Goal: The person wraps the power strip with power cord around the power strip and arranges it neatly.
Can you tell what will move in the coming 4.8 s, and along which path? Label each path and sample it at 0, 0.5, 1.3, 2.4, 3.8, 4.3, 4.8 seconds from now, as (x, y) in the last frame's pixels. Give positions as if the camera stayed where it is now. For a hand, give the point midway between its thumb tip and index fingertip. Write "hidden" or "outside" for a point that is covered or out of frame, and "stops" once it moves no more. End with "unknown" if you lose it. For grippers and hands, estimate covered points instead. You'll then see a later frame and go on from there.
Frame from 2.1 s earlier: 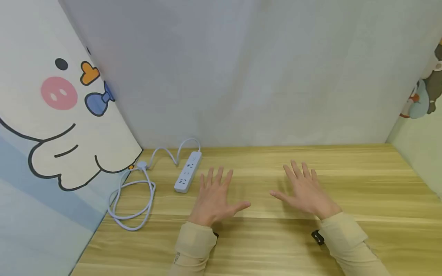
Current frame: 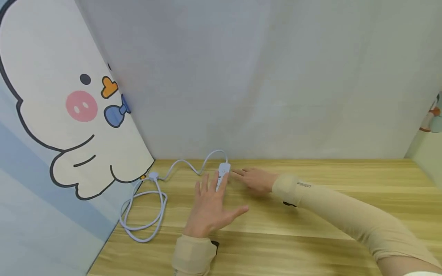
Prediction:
white power strip with cord: (222, 176) (243, 186) (323, 214) (321, 171) (320, 159) (330, 151) (320, 164)
right hand: (234, 179) (240, 189) (325, 223) (318, 176) (322, 164) (330, 159) (327, 162)

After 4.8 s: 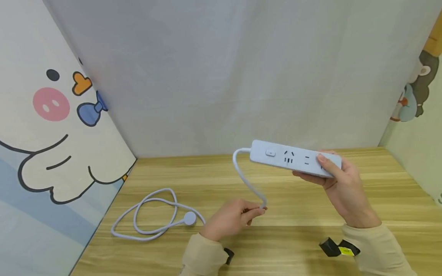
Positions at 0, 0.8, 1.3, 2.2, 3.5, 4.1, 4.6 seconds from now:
white power strip with cord: (296, 159) (288, 216) (280, 183) (304, 151) (282, 213) (278, 180) (285, 166)
left hand: (261, 208) (248, 193) (250, 187) (264, 209) (237, 187) (253, 191) (266, 201)
right hand: (305, 156) (291, 194) (285, 172) (315, 151) (286, 189) (283, 170) (295, 159)

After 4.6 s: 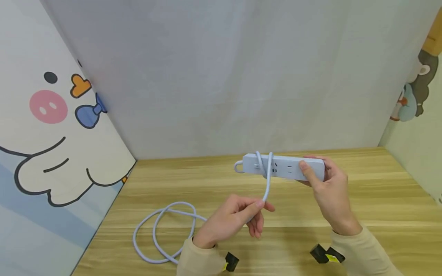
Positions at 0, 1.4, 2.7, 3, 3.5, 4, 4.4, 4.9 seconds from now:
white power strip with cord: (284, 167) (297, 202) (286, 167) (289, 162) (291, 159) (293, 179) (284, 217) (279, 202)
left hand: (264, 203) (226, 193) (266, 209) (266, 212) (258, 209) (242, 206) (237, 199) (241, 188)

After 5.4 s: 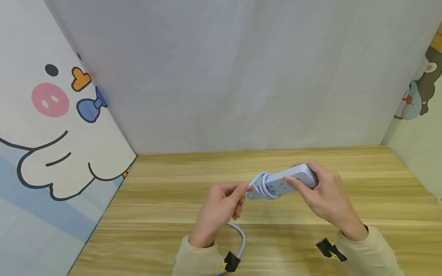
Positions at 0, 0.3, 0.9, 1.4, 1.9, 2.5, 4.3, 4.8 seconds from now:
white power strip with cord: (279, 183) (278, 180) (276, 176) (277, 176) (277, 167) (289, 160) (296, 205) (281, 220)
left hand: (247, 185) (250, 190) (257, 191) (253, 179) (260, 184) (270, 193) (240, 201) (239, 198)
right hand: (283, 173) (283, 171) (281, 168) (281, 170) (287, 161) (303, 152) unknown

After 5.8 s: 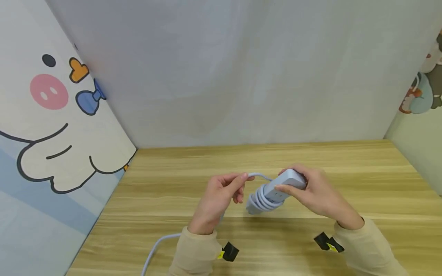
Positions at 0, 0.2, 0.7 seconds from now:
white power strip with cord: (274, 193) (278, 180) (291, 163)
left hand: (247, 175) (252, 175) (273, 193)
right hand: (272, 180) (281, 168) (297, 158)

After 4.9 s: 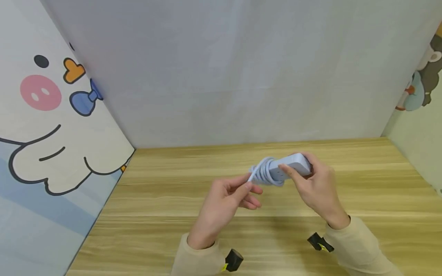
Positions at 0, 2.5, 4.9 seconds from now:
white power strip with cord: (278, 170) (305, 190) (300, 187)
left hand: (252, 176) (223, 177) (245, 205)
right hand: (280, 162) (302, 162) unknown

